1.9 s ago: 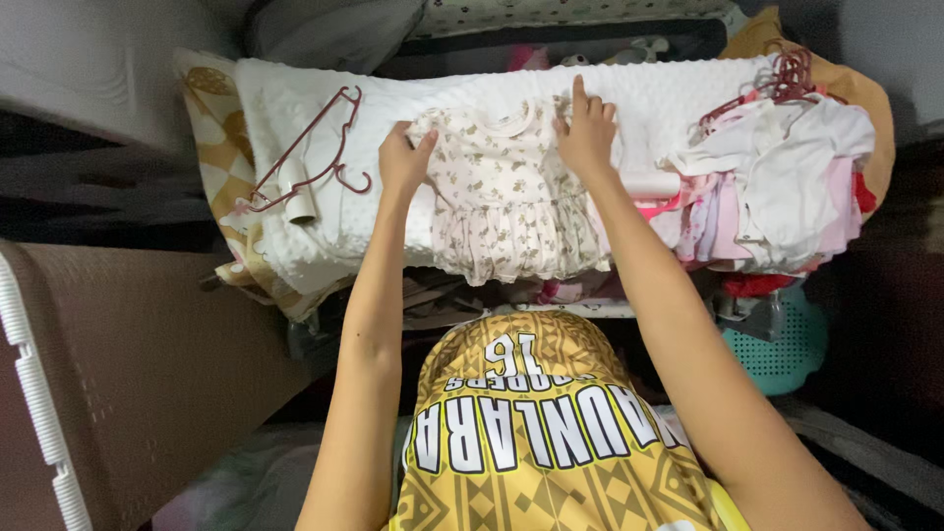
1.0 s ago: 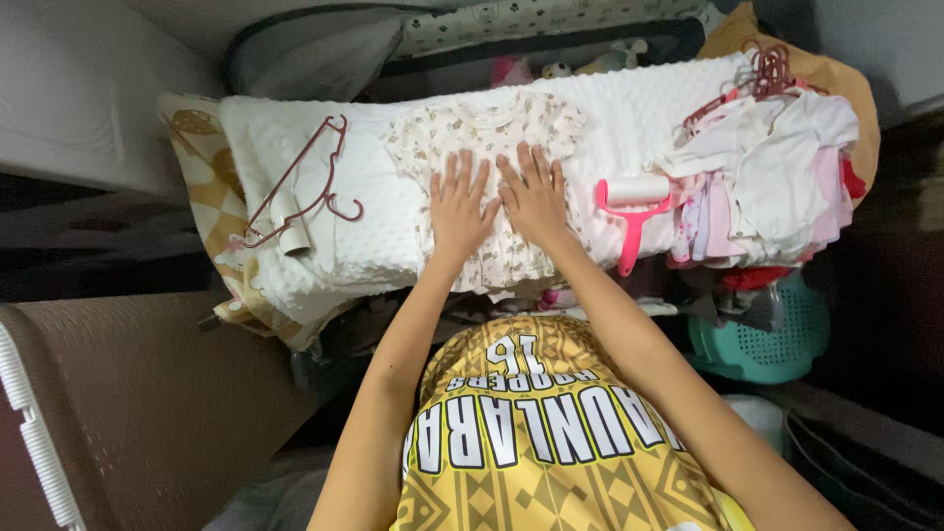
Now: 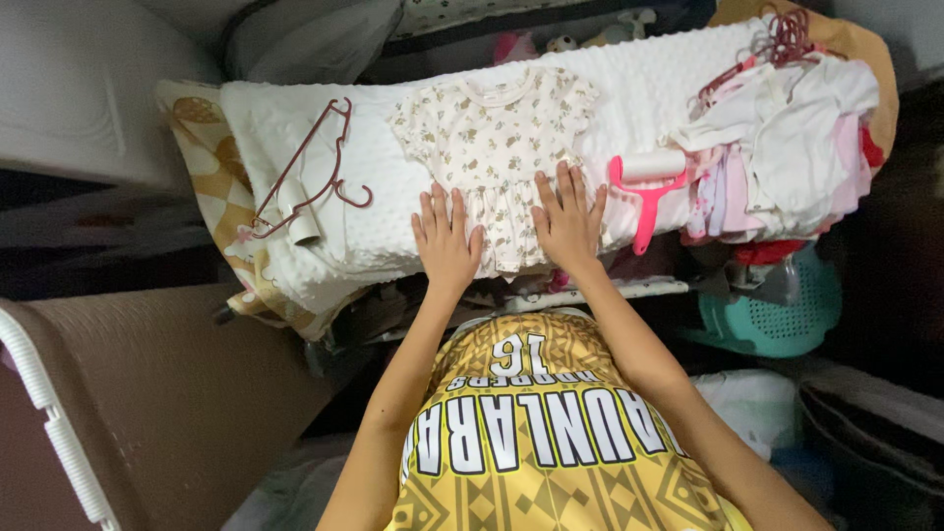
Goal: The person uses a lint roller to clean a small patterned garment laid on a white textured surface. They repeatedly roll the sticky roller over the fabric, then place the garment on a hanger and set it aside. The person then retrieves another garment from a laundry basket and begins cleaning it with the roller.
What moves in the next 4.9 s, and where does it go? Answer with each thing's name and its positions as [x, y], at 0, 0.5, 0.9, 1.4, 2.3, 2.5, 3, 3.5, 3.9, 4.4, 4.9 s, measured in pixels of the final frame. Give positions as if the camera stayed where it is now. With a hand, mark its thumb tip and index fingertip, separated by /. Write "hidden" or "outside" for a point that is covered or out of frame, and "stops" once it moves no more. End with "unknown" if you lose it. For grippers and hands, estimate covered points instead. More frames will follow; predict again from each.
cream floral baby dress: [499, 165] [510, 163] [538, 155] [541, 162] [515, 185] [510, 182] [499, 176] [503, 184] [507, 188] stops
pink lint roller: [649, 189] [649, 189] [693, 172] [705, 158] [614, 175] [621, 183] stops
left hand: [479, 227]/[453, 190] [488, 237]/[458, 200] [599, 264]/[604, 216] [598, 199]/[608, 169] [487, 216]/[485, 209] [479, 197]/[480, 190] [491, 289]/[477, 278] [491, 281]/[484, 276] [498, 305]/[486, 265] [499, 301]/[452, 276] [510, 303]/[464, 264]
right hand: [536, 209]/[540, 175] [566, 222]/[571, 189] [663, 207]/[697, 175] [698, 194]/[705, 157] [599, 192]/[607, 165] [591, 212]/[598, 193] [534, 243]/[518, 234] [541, 230]/[520, 219] [538, 274]/[521, 264] [567, 302]/[538, 281] [556, 305]/[539, 285]

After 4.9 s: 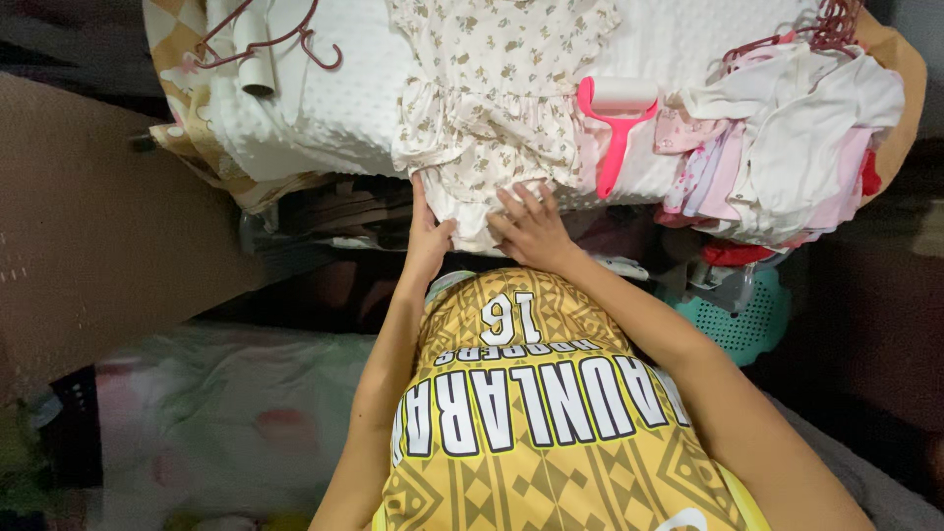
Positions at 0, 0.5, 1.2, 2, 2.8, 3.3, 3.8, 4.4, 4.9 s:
cream floral baby dress: [494, 96] [490, 94] [494, 96] [525, 84] [511, 63] [507, 82] [488, 112] [497, 130] [493, 125]
pink lint roller: [618, 119] [618, 119] [618, 119] [680, 127] [646, 110] [635, 112] [562, 126] [475, 88] [440, 75]
left hand: [455, 225]/[418, 170] [441, 225]/[448, 191] [445, 211]/[440, 216] [534, 127]/[549, 92] [462, 179]/[441, 126] [430, 132]/[416, 133] [397, 91]/[351, 58] [367, 68]/[367, 79] [379, 70]/[375, 71]
right hand: [501, 243]/[490, 215] [504, 213]/[505, 208] [495, 207]/[511, 200] [652, 153]/[694, 122] [580, 165]/[598, 131] [571, 152]/[594, 141] [553, 169]/[568, 154] [482, 101]/[491, 116] [450, 87]/[463, 102]

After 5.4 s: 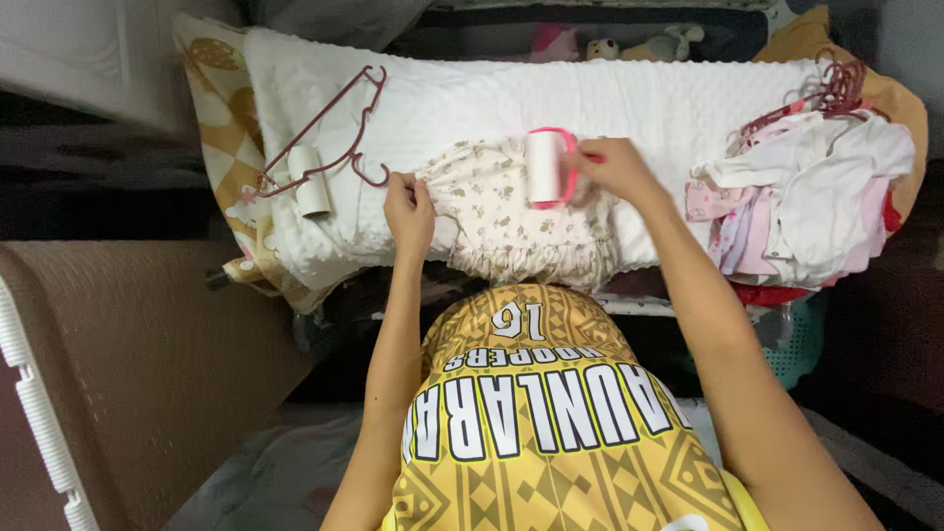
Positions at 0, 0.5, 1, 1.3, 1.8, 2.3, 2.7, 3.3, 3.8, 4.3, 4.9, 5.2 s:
cream floral baby dress: [524, 207] [543, 205] [529, 212] [533, 209] [549, 207] [541, 205] [551, 210] [554, 217] [553, 217] [555, 222] [558, 220] [563, 218]
pink lint roller: [561, 167] [472, 193] [583, 190] [496, 205] [614, 208] [503, 214] [606, 212] [574, 223] [603, 196] [599, 190] [542, 206] [618, 196]
left hand: [421, 180]/[420, 188] [436, 181]/[427, 174] [435, 177]/[429, 177] [439, 176]/[432, 177] [444, 171]/[434, 169] [446, 173]/[436, 172] [453, 177]/[442, 169] [523, 192]/[535, 174] [522, 180]/[524, 167] [499, 156]/[491, 153] stops
right hand: [571, 159]/[582, 174] [485, 194]/[498, 195] [594, 189]/[608, 198] [512, 207]/[514, 212] [628, 211]/[634, 218] [519, 210]/[526, 215] [614, 210]/[626, 222] [587, 221]/[588, 227] [621, 197]/[618, 199] [609, 190]/[614, 197] [562, 200]/[570, 210] [630, 190]/[637, 202]

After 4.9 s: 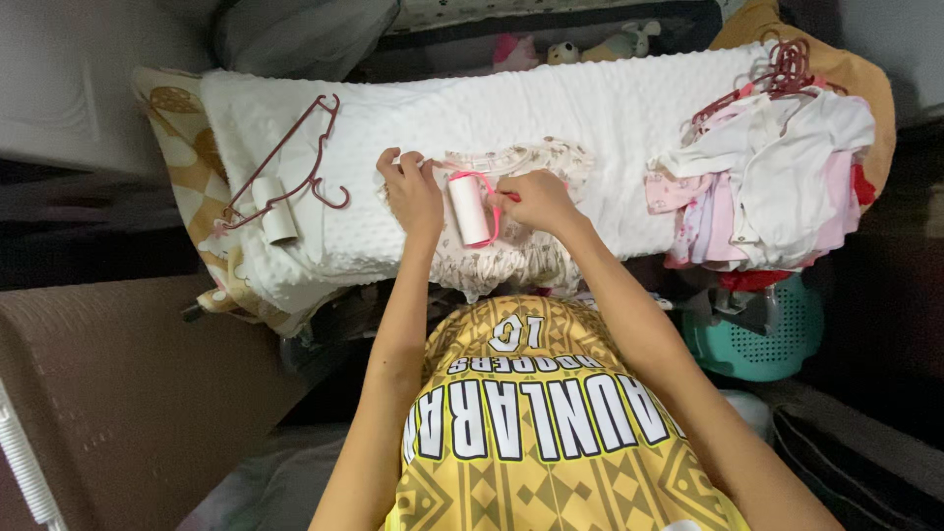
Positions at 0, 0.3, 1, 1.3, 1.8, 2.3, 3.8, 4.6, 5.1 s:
cream floral baby dress: [499, 218] [504, 217] [489, 209] [486, 216] [488, 206] [489, 215] [492, 196] [488, 197] [479, 199]
pink lint roller: [482, 207] [556, 189] [557, 230] [551, 149] [562, 239] [556, 138] [541, 242] [519, 243] [469, 162]
left hand: [429, 162]/[419, 160] [429, 162]/[418, 158] [524, 224]/[498, 178] [536, 230]/[497, 180] [544, 249]/[496, 185] [545, 252]/[496, 188] [515, 287]/[532, 269] [514, 284]/[529, 271] [508, 282]/[528, 264]
right hand: [500, 199]/[511, 207] [566, 183]/[577, 194] [559, 236]/[558, 240] [550, 151]/[549, 158] [560, 245]/[565, 259] [556, 137]/[557, 151] [541, 252]/[547, 262] [524, 249]/[532, 258] [469, 172]/[479, 180]

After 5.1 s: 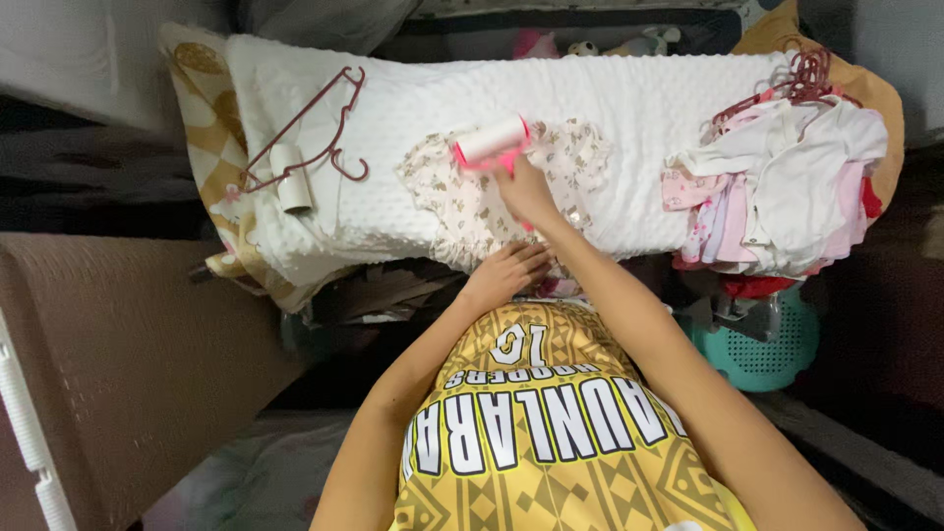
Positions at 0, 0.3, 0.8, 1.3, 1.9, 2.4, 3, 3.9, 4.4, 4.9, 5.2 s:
pink lint roller: [499, 156] [503, 159] [475, 198] [447, 136] [464, 201] [417, 150] [458, 239] [466, 204] [464, 164] [496, 187] [516, 232]
left hand: [527, 280]/[548, 263] [493, 276]/[516, 251] [465, 278]/[483, 256] [457, 254]/[441, 230] [436, 237]/[416, 225] [448, 235]/[425, 225] [427, 247]/[405, 221] [412, 187]/[402, 146] [433, 215]/[409, 146] [427, 204]/[416, 150] [472, 200]/[469, 156]
right hand: [498, 167]/[506, 176] [503, 167]/[510, 180] [477, 207]/[482, 208] [451, 145]/[452, 154] [468, 215]/[477, 204] [419, 152]/[427, 162] [452, 246]/[471, 259] [464, 218]/[469, 228] [459, 175]/[466, 187] [493, 200]/[495, 210] [514, 242]/[517, 254]

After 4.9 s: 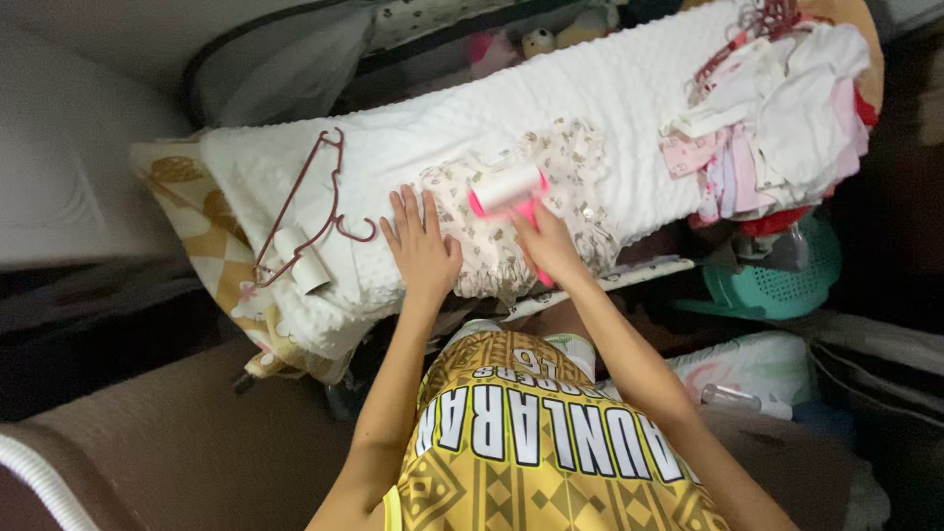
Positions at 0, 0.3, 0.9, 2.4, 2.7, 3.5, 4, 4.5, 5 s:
cream floral baby dress: [524, 209] [526, 204] [524, 204] [525, 208] [536, 213] [541, 209] [522, 170] [505, 167] [503, 169]
pink lint roller: [513, 204] [544, 239] [531, 166] [585, 193] [613, 106] [701, 47] [622, 52] [614, 218] [591, 136]
left hand: [450, 241]/[424, 193] [492, 223]/[477, 182] [508, 215]/[480, 172] [547, 199]/[526, 161] [504, 191]/[477, 161] [434, 172]/[427, 164] [464, 138]/[433, 108] [571, 261]/[588, 232] [567, 272]/[598, 241]
right hand: [515, 217]/[519, 226] [545, 250]/[551, 260] [530, 178]/[531, 183] [582, 196]/[592, 195] [590, 132]/[612, 126] [657, 99]/[686, 72] [603, 93]/[621, 77] [613, 230]/[628, 228] [589, 144]/[602, 142]

